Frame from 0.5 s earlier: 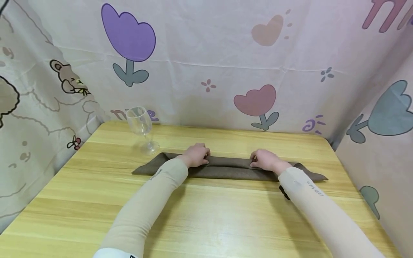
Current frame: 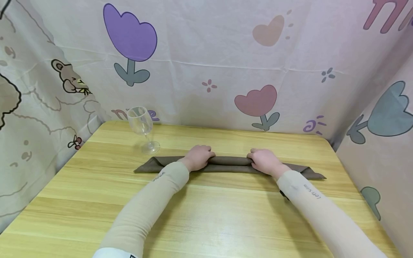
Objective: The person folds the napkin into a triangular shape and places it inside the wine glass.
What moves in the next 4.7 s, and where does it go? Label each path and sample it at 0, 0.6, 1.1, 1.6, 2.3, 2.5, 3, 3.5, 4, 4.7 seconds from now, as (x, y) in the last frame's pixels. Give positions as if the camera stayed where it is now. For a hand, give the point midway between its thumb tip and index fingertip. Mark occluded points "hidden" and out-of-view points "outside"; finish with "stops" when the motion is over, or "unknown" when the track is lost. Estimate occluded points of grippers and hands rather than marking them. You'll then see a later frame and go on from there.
brown cloth napkin: (230, 163) (231, 166) (228, 167) (229, 167) (230, 168) (231, 168) (230, 169) (235, 169) (235, 165) (237, 151)
left hand: (208, 160) (209, 167) (214, 165) (206, 169) (203, 166) (204, 166) (205, 168) (222, 171) (224, 167) (227, 152)
right hand: (249, 163) (248, 164) (230, 171) (235, 174) (249, 169) (251, 169) (240, 170) (241, 172) (239, 168) (241, 155)

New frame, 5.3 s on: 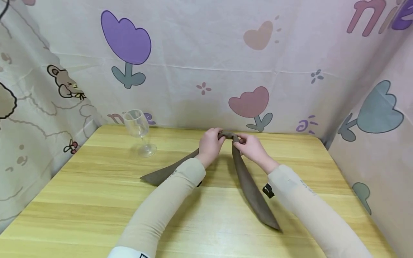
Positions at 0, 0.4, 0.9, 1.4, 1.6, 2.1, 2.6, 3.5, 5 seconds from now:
brown cloth napkin: (236, 149) (236, 149) (230, 151) (226, 154) (228, 155) (224, 158) (224, 158) (221, 155) (224, 148)
left hand: (221, 134) (222, 128) (222, 121) (223, 123) (223, 123) (225, 124) (231, 129) (225, 140) (218, 151)
right hand: (231, 140) (233, 133) (231, 129) (237, 128) (236, 128) (235, 131) (241, 130) (240, 138) (244, 142)

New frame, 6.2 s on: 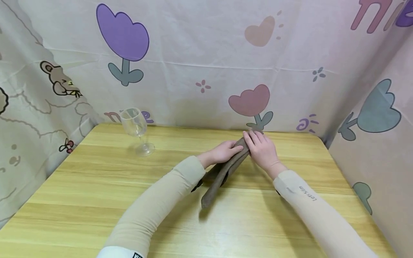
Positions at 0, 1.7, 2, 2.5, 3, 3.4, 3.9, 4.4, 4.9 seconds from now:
brown cloth napkin: (235, 159) (255, 129) (257, 128) (260, 127) (263, 127) (266, 126) (276, 124) (287, 124) (288, 101)
clear wine glass: (137, 129) (137, 129) (137, 129) (139, 130) (155, 131) (176, 134) (200, 138) (213, 140) (221, 141)
left hand: (241, 150) (139, 157) (124, 137) (132, 127) (150, 128) (173, 129) (198, 134) (212, 135) (222, 137)
right hand: (244, 138) (255, 139) (253, 139) (255, 138) (256, 135) (257, 134) (262, 129) (266, 126) (264, 108)

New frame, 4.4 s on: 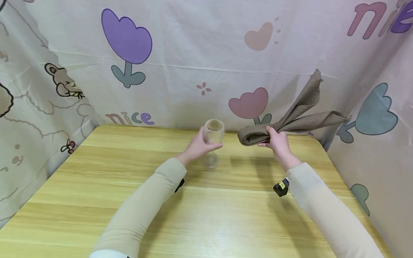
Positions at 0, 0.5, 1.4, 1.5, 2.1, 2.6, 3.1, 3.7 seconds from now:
brown cloth napkin: (286, 125) (287, 103) (246, 90) (241, 91) (223, 100) (218, 106) (223, 101) (221, 108)
clear wine glass: (213, 141) (221, 142) (227, 144) (227, 144) (226, 144) stops
left hand: (212, 136) (222, 138) (227, 139) stops
right hand: (265, 127) (263, 110) (240, 97) (239, 98) (229, 106) (224, 115) (226, 109) (225, 114)

